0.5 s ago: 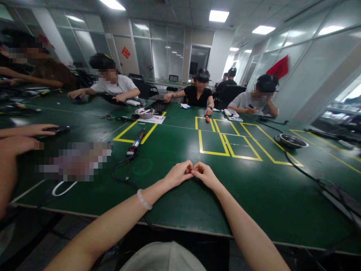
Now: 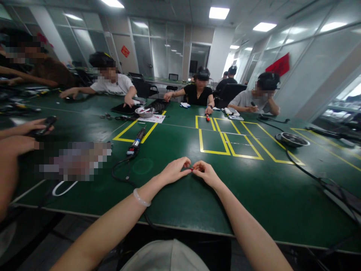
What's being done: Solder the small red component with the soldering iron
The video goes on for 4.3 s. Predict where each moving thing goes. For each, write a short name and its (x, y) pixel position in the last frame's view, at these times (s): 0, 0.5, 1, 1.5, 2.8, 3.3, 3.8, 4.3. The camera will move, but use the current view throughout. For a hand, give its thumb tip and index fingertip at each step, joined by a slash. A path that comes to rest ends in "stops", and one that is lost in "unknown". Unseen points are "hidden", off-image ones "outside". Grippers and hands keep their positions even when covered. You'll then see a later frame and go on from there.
black and blue corded soldering iron: (136, 143) (136, 143) (146, 145) (185, 154) (192, 159) (192, 158) (189, 156) (159, 146)
left hand: (190, 170)/(190, 165) (139, 152)/(132, 147) (151, 155)/(144, 150) (181, 167)/(182, 156) (190, 173)/(190, 158) (192, 170)/(193, 159) (187, 168)/(191, 158) (159, 155)/(160, 148)

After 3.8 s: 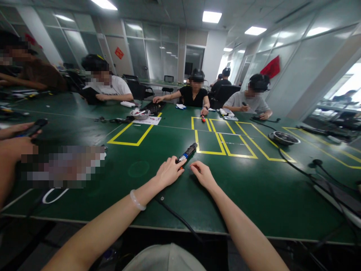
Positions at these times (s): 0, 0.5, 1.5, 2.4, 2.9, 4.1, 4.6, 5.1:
black and blue corded soldering iron: (184, 157) (155, 148) (132, 146) (132, 146) (132, 146) (132, 145) (154, 149) (188, 160)
small red component: hidden hidden (131, 154) (182, 158) (188, 171) stops
left hand: (183, 169)/(186, 159) (155, 157)/(156, 150) (134, 153)/(129, 152) (184, 161)/(184, 157) (187, 171)/(188, 170) (134, 155)/(128, 149) (155, 161)/(150, 155) (182, 175)/(184, 159)
right hand: (192, 167)/(190, 168) (192, 167)/(190, 168) (192, 168)/(190, 170) (191, 168)/(189, 170) (188, 170)/(188, 172) (189, 171)/(190, 171) (187, 173)/(189, 172) (187, 174)/(189, 173)

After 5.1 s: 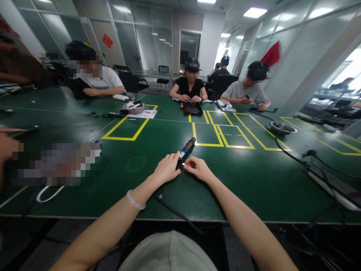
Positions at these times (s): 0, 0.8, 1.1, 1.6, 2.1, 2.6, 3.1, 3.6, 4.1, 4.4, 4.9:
black and blue corded soldering iron: (184, 154) (186, 153) (185, 153) (185, 153) (180, 150) (148, 141) (131, 140) stops
small red component: (184, 165) (181, 165) (180, 166) hidden hidden hidden hidden (128, 149) (129, 149) (129, 149) (148, 149)
left hand: (179, 169)/(180, 152) (180, 169)/(181, 153) (181, 169)/(181, 153) (182, 166)/(181, 153) (178, 163)/(180, 150) (149, 149)/(147, 142) (131, 149)/(129, 142) (132, 150)/(125, 147) (131, 151)/(126, 149) stops

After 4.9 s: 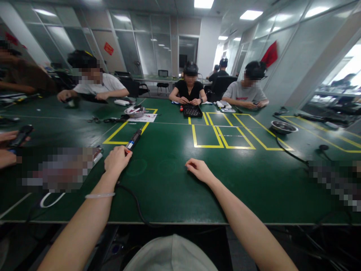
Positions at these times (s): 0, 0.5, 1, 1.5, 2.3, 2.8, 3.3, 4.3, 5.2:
black and blue corded soldering iron: (131, 145) (129, 146) (129, 146) (129, 146) (129, 144) (142, 146) (179, 153) (184, 155) (176, 150)
small red component: (148, 152) (171, 151) (184, 168) (184, 165) (183, 167) (183, 168) (184, 164) hidden hidden
left hand: (131, 152)/(128, 153) (172, 154)/(175, 149) (186, 171)/(190, 158) (185, 168)/(184, 167) (131, 152)/(126, 149) (144, 155)/(139, 150) (179, 168)/(177, 153) (182, 168)/(181, 154) (171, 162)/(178, 153)

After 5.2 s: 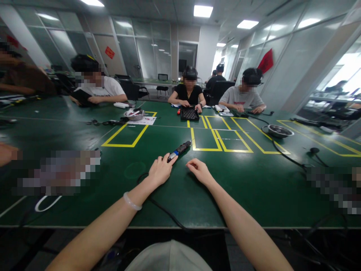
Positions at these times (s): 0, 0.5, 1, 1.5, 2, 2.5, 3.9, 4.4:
black and blue corded soldering iron: (175, 154) (139, 147) (127, 147) stops
small red component: hidden hidden hidden hidden (168, 154) (185, 164) (184, 168) (183, 169)
left hand: (170, 166)/(177, 156) (138, 156)/(140, 148) (129, 156)/(128, 148) (127, 154)/(122, 153) (169, 157)/(168, 151) (184, 167)/(183, 163) (183, 170)/(184, 166) (182, 172)/(184, 171)

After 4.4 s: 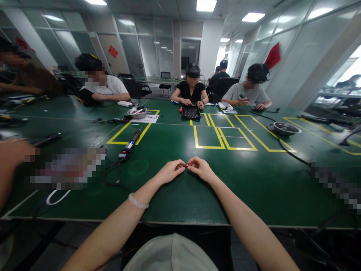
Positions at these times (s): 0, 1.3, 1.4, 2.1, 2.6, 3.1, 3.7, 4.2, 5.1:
black and blue corded soldering iron: (130, 145) (130, 145) (130, 145) (132, 142) (134, 146) (175, 152) (183, 153) (186, 155) (180, 153)
left hand: (185, 169)/(187, 168) (184, 169)/(186, 168) (184, 169)/(186, 169) (140, 151)/(133, 142) (138, 158)/(133, 150) (177, 166)/(174, 156) (184, 168)/(182, 155) (185, 170)/(184, 157) (180, 164)/(178, 152)

